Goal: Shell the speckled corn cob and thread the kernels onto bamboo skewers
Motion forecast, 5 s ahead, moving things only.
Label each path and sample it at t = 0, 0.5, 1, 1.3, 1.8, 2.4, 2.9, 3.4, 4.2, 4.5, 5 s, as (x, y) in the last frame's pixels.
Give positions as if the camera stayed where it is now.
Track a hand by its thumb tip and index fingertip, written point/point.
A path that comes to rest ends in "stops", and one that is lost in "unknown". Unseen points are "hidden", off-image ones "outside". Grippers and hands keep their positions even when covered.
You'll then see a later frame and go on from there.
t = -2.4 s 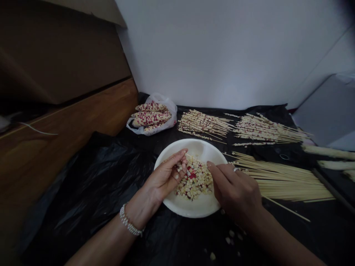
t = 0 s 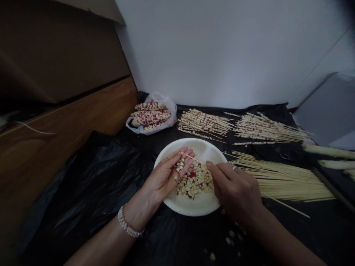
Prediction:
bamboo skewer: (242, 183) (245, 185) (244, 185) (243, 186) (241, 190) (242, 189) (243, 186) (241, 185) (241, 185) (242, 186) (244, 186)
left hand: (183, 156)/(185, 149) (184, 156)/(185, 149) (183, 155)/(185, 150) (182, 156)/(183, 149) (185, 157)/(186, 150) (188, 157)/(191, 153) (188, 172)/(193, 150) (179, 152)/(187, 149) (181, 154)/(181, 147) (179, 154)/(180, 146) (181, 154)/(182, 149)

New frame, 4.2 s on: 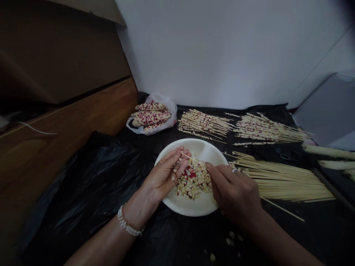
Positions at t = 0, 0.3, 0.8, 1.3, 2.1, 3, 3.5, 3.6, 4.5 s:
handful of corn kernels: (177, 166) (177, 166) (177, 167) (178, 168) (186, 167) (177, 169) (175, 169) (175, 169) (180, 167)
left hand: (181, 154)/(181, 147) (179, 154)/(180, 147) (181, 155)/(181, 149) (182, 155)/(184, 149) (187, 158)/(193, 154) (184, 159)/(183, 148) (183, 157)/(182, 146) (183, 157)/(181, 146) (185, 157)/(188, 152)

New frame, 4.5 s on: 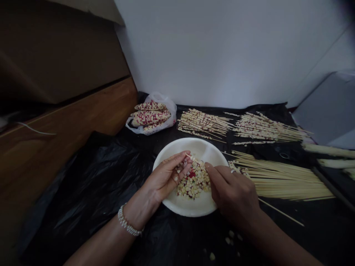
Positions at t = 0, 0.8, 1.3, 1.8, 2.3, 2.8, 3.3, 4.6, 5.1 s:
bamboo skewer: (241, 188) (239, 186) (238, 186) (237, 185) (241, 184) (240, 185) (241, 185) (249, 195) (254, 204)
handful of corn kernels: (180, 167) (178, 161) (177, 160) (177, 161) (177, 164) (176, 162) (177, 165) (178, 168) (177, 169)
left hand: (185, 156)/(188, 152) (166, 145)/(184, 144) (167, 145)/(184, 143) (181, 154)/(184, 145) (181, 154)/(186, 147) (180, 155)/(183, 146) (182, 157)/(185, 147) stops
right hand: (213, 175)/(206, 165) (212, 174)/(205, 165) (209, 176)/(201, 169) (208, 178)/(199, 170) (210, 178)/(201, 169) (211, 178)/(202, 172) (209, 179)/(201, 172) (209, 183)/(201, 177) (209, 186)/(201, 180)

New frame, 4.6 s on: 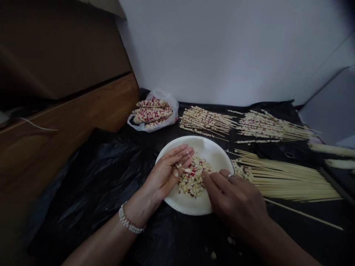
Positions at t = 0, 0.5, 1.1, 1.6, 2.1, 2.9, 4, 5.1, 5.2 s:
bamboo skewer: (253, 194) (259, 204) (258, 206) (238, 181) (240, 183) (249, 186) (246, 187) (233, 173) (232, 175)
left hand: (186, 155)/(187, 146) (186, 155)/(187, 147) (187, 157)/(189, 148) (178, 149)/(185, 148) (185, 152)/(185, 146) (182, 152)/(184, 146) (183, 153)/(185, 147) (177, 148)/(178, 143) (179, 149)/(180, 144)
right hand: (211, 181)/(204, 175) (211, 184)/(203, 178) (208, 187)/(201, 183) (213, 172)/(206, 170) (215, 170)/(208, 166) (218, 173)/(211, 163) (215, 173)/(209, 164) (224, 173)/(216, 166) (224, 174)/(214, 166)

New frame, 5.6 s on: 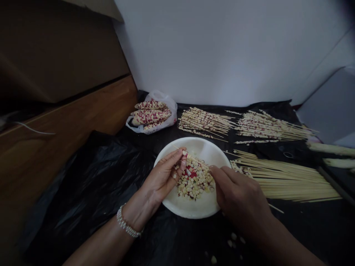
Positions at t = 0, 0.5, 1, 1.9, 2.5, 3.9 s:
bamboo skewer: (229, 180) (216, 171) (206, 165) (226, 156) (240, 181) (238, 158)
handful of corn kernels: (177, 166) (173, 163) (181, 170) (176, 163) (186, 165) hidden
left hand: (182, 154)/(184, 149) (176, 150)/(178, 145) (187, 158)/(187, 153) (177, 151)/(181, 147) (188, 175)/(194, 151) (216, 194)/(208, 157)
right hand: (218, 178)/(209, 170) (224, 177)/(214, 168) (217, 174)/(207, 167) (218, 168)/(216, 153) (219, 172)/(209, 158) (229, 161)/(222, 145)

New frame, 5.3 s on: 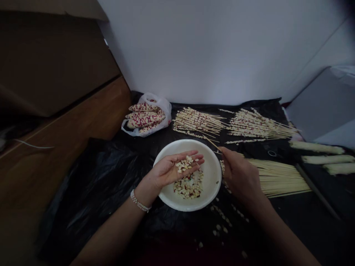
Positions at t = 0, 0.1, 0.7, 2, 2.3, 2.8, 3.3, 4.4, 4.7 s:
bamboo skewer: (236, 163) (235, 163) (236, 173) (232, 179) (231, 179) (232, 181) (227, 182) (230, 180) (230, 180)
handful of corn kernels: (185, 164) (185, 165) (182, 168) (179, 167) (178, 167) (179, 168) (180, 172) (181, 164) (181, 164)
left hand: (188, 158)/(198, 153) (188, 160)/(198, 153) (186, 157)/(192, 153) (184, 155)/(185, 151) (185, 156)/(186, 153) (185, 157)/(186, 153) (191, 162)/(192, 160) (182, 154)/(190, 151) (183, 156)/(189, 152)
right hand: (223, 158)/(218, 148) (224, 159)/(219, 148) (218, 168)/(212, 156) (212, 171)/(203, 160) (212, 171)/(202, 160) (211, 172)/(202, 161) (209, 175)/(200, 163) (212, 170)/(205, 162) (210, 170)/(204, 163)

